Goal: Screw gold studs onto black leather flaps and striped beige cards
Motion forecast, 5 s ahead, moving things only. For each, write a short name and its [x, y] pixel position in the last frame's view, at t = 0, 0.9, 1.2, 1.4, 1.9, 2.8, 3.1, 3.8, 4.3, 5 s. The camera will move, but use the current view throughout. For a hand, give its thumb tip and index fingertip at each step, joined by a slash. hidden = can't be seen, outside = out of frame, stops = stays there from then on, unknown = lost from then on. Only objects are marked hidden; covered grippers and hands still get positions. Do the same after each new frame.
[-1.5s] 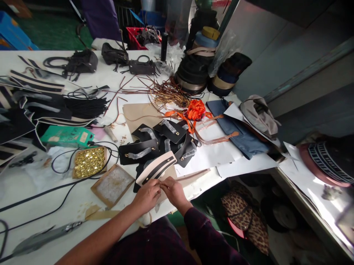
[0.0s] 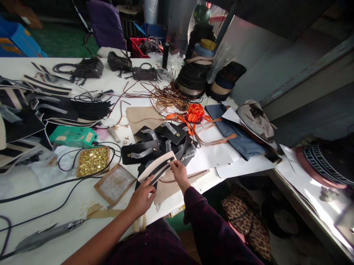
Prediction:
beige card with black stripes and black back: [158, 168] [157, 166] [156, 166] [159, 166] [164, 164] [164, 164] [159, 161] [164, 163] [166, 164] [166, 166]
long tan tape strip: [142, 223] [141, 219] [141, 220] [135, 224] [133, 239] [154, 193] hidden hidden hidden hidden
left hand: [154, 193]/[154, 197] [152, 191]/[153, 194] [153, 192]/[153, 194] [154, 195]/[153, 198] [152, 205]/[154, 198] [151, 195]/[155, 198] [145, 172]/[147, 173] [147, 167]/[149, 169] [138, 176]/[140, 175] [146, 201]/[148, 205]
right hand: [171, 163]/[170, 165] [170, 159]/[175, 155] [168, 159]/[172, 160] [174, 161]/[175, 165] [174, 190]/[173, 185] [162, 184]/[161, 188] [157, 156]/[158, 160] [154, 157]/[156, 158] [154, 159]/[153, 159] [154, 200]/[153, 201]

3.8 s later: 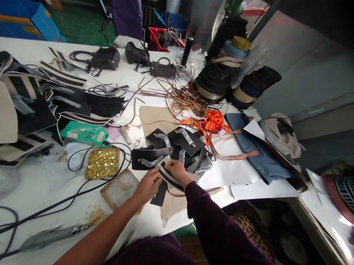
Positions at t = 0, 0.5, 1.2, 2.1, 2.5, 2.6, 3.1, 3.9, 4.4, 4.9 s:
beige card with black stripes and black back: [160, 193] [160, 193] [160, 193] [157, 200] [160, 214] [161, 212] [168, 214] [174, 207] stops
left hand: [160, 180]/[161, 182] [150, 192]/[152, 190] [157, 222]/[158, 227] [142, 224]/[139, 229] [146, 236]/[144, 241] [149, 237]/[149, 241] [166, 236]/[166, 240] [170, 235]/[171, 240] [171, 237]/[171, 243] [167, 236]/[171, 224]
right hand: [166, 167]/[168, 167] [168, 173]/[167, 172] [166, 224]/[165, 225] [159, 193]/[160, 196] [171, 203]/[170, 208] [174, 204]/[173, 207] [188, 229]/[187, 233] [179, 222]/[177, 224] [178, 220]/[179, 218] [181, 231]/[178, 225]

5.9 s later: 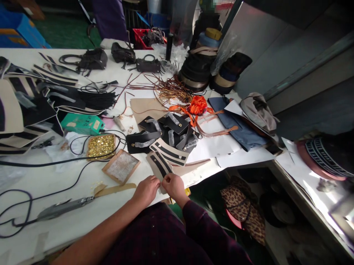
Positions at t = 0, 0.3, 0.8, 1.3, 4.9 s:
long tan tape strip: hidden [139, 196] [143, 188] [143, 190] [130, 189]
left hand: [158, 184]/[160, 189] [153, 168]/[154, 170] [159, 165]/[159, 167] [158, 167]/[158, 168] [156, 189]/[154, 191]
right hand: [166, 181]/[166, 183] [165, 166]/[166, 170] [164, 162]/[164, 165] [163, 163]/[163, 166] [209, 218]/[206, 210]

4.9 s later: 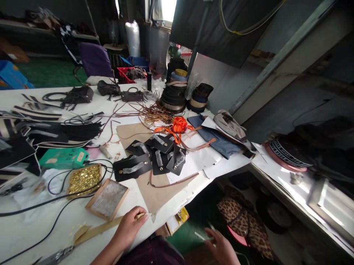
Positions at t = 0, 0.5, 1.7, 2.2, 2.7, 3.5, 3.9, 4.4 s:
beige card with black stripes and black back: [132, 167] [130, 167] [153, 185] stops
beige card with black stripes and black back: hidden hidden [132, 158] [127, 168] stops
long tan tape strip: [119, 221] [106, 223] [111, 217] [111, 215] [114, 217] [133, 208] hidden hidden
left hand: [147, 215]/[145, 218] [124, 225]/[123, 231] [120, 213]/[118, 219] [120, 210]/[118, 216] [117, 217]/[122, 214] [139, 208]/[140, 205] [150, 219]/[153, 223] [155, 214]/[157, 216]
right hand: [204, 236]/[201, 228] [134, 167]/[132, 164] [137, 152]/[137, 154] [137, 148]/[138, 144] unknown

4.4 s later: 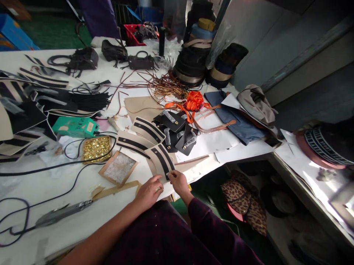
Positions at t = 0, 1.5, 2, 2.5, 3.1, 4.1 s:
long tan tape strip: hidden hidden hidden hidden [136, 194] [142, 185]
left hand: [161, 188]/[163, 190] [160, 186]/[165, 182] [161, 184]/[163, 186] [159, 173]/[158, 178] [156, 162]/[156, 164] [158, 157]/[158, 160]
right hand: [170, 174]/[169, 177] [171, 175]/[171, 176] [166, 184]/[167, 184] [164, 174]/[164, 175] [166, 149]/[167, 153] [163, 148]/[162, 149]

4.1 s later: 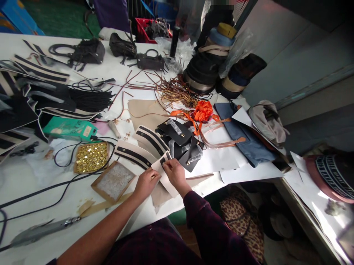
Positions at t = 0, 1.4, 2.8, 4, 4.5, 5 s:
long tan tape strip: [138, 211] [130, 219] [127, 223] [98, 220] hidden hidden
left hand: [159, 176]/[159, 179] [155, 179]/[155, 181] [140, 226]/[141, 220] [106, 224]/[112, 212] [124, 206]/[127, 210] [134, 187]/[135, 193]
right hand: [166, 165]/[165, 167] [160, 165]/[163, 163] [186, 257]/[184, 247] [110, 220]/[116, 219] [132, 204]/[131, 205] [144, 169]/[145, 173]

